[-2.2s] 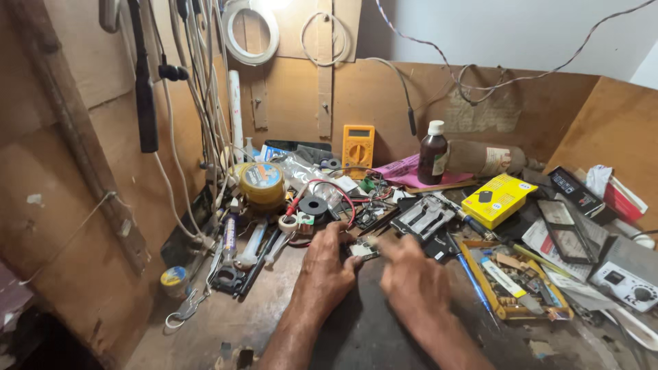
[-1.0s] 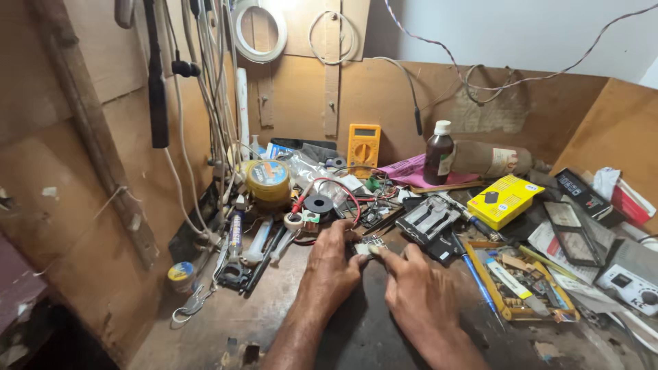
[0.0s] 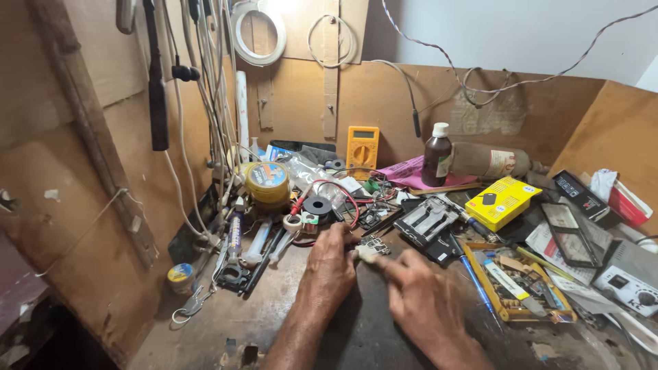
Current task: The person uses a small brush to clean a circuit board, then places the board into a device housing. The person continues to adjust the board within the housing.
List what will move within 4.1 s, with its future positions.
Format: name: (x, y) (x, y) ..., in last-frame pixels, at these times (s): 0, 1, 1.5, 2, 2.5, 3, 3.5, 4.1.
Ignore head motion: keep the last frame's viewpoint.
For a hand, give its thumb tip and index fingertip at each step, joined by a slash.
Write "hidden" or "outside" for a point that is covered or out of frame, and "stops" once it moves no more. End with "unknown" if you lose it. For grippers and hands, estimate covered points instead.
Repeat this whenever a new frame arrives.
small phone circuit board: (373, 247) (383, 248) (385, 248) (368, 246) (369, 252) (362, 252) (360, 251) (365, 255)
small cleaning brush: (386, 269) (415, 252) (419, 252) (415, 256) (415, 257) (415, 258) (402, 245) (437, 233)
left hand: (353, 251)/(348, 228) (366, 247)/(365, 236) (394, 264)/(366, 233) (359, 237)/(358, 234) (363, 239)/(365, 232) (356, 239)/(356, 229) (351, 239)/(351, 229) (358, 240)/(356, 232)
right hand: (391, 280)/(372, 256) (413, 255)/(415, 245) (415, 253)/(419, 248) (409, 254)/(414, 248) (407, 257)/(410, 236) (406, 257)/(411, 248) (396, 253)/(406, 260) (432, 232)/(433, 228)

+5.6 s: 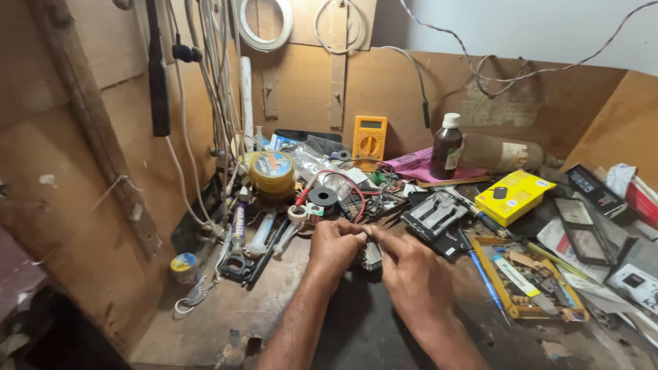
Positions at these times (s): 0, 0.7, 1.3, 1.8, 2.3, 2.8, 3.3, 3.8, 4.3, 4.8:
small phone circuit board: (371, 254) (372, 253) (370, 255) (373, 255) (371, 250) (368, 245) stops
small cleaning brush: (385, 248) (406, 271) (400, 270) (398, 261) (426, 268) (417, 236) stops
left hand: (364, 235)/(368, 232) (366, 236)/(368, 231) (367, 238)/(371, 234) (366, 238)/(372, 233) (364, 233)/(368, 229) (357, 232)/(363, 226) (353, 230)/(360, 221) (352, 228)/(359, 219) (351, 227)/(358, 218) (360, 241)/(363, 220)
right hand: (384, 246)/(372, 228) (401, 276)/(394, 251) (397, 275)/(389, 249) (395, 263)/(387, 240) (418, 270)/(416, 246) (405, 243)/(414, 244) (414, 236)/(422, 235) (406, 236)/(422, 241) (405, 244)/(416, 233) (397, 233)/(415, 239)

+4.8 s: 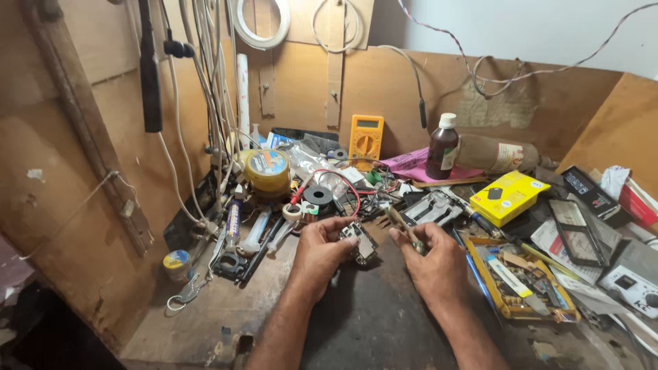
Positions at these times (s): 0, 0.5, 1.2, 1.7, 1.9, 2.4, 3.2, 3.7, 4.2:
small cleaning brush: (410, 233) (414, 237) (378, 246) (374, 256) (372, 253) (381, 252) (388, 252) (383, 250) (384, 248)
right hand: (392, 233)/(411, 239) (412, 244)/(412, 225) (388, 266)/(363, 225) (381, 269)/(358, 232) (383, 269)/(358, 232) (388, 264)/(360, 226) (391, 257)/(376, 232) (386, 256)/(372, 230) (383, 251)/(371, 226)

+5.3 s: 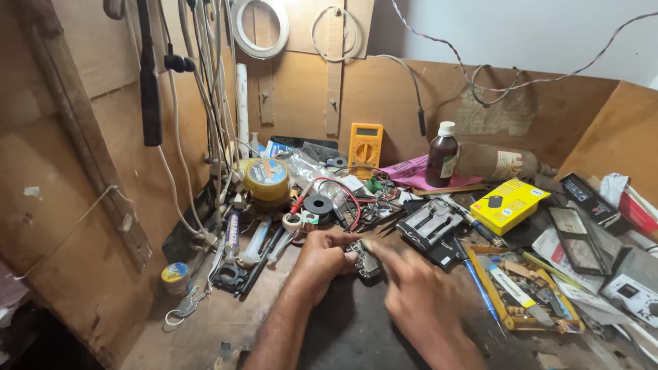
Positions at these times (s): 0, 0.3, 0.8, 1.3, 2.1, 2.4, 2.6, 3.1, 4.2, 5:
small phone circuit board: (364, 260) (367, 257) (368, 261) (367, 259) (366, 258) (368, 261) (366, 261) (364, 258) (359, 252) (361, 247)
small cleaning brush: (387, 264) (427, 270) (397, 274) (383, 257) (370, 263) (385, 258) (384, 265) (386, 265) (374, 267) (388, 251)
left hand: (354, 253)/(363, 238) (354, 253)/(363, 235) (357, 253)/(367, 237) (360, 254)/(369, 238) (356, 258)/(362, 235) (357, 255)/(361, 234) (356, 254)/(361, 236) (353, 253)/(357, 230) (353, 251)/(356, 228) (342, 240)/(359, 224)
right hand: (392, 274)/(372, 243) (422, 282)/(416, 253) (400, 284)/(385, 255) (383, 261)/(368, 235) (378, 274)/(354, 237) (384, 262)/(367, 236) (382, 270)/(364, 246) (385, 274)/(369, 246) (383, 275)/(359, 248) (395, 265)/(377, 236)

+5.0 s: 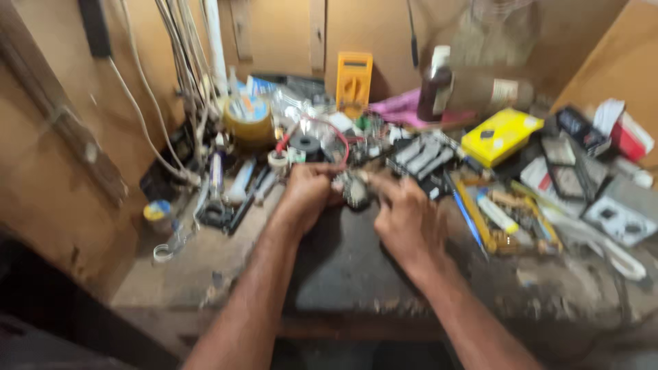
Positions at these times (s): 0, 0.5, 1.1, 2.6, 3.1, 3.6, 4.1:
small cleaning brush: (378, 190) (372, 195) (371, 188) (364, 193) (376, 191) (379, 199) (378, 192)
left hand: (333, 184)/(349, 167) (337, 183)/(348, 165) (336, 175)/(348, 156) (345, 189)/(354, 169) (349, 185)/(357, 171) stops
right hand: (385, 204)/(367, 176) (375, 202)/(359, 181) (378, 198)/(355, 173) (366, 200)/(346, 174) (375, 191)/(359, 170) (382, 206)/(365, 179) (378, 193)/(363, 177)

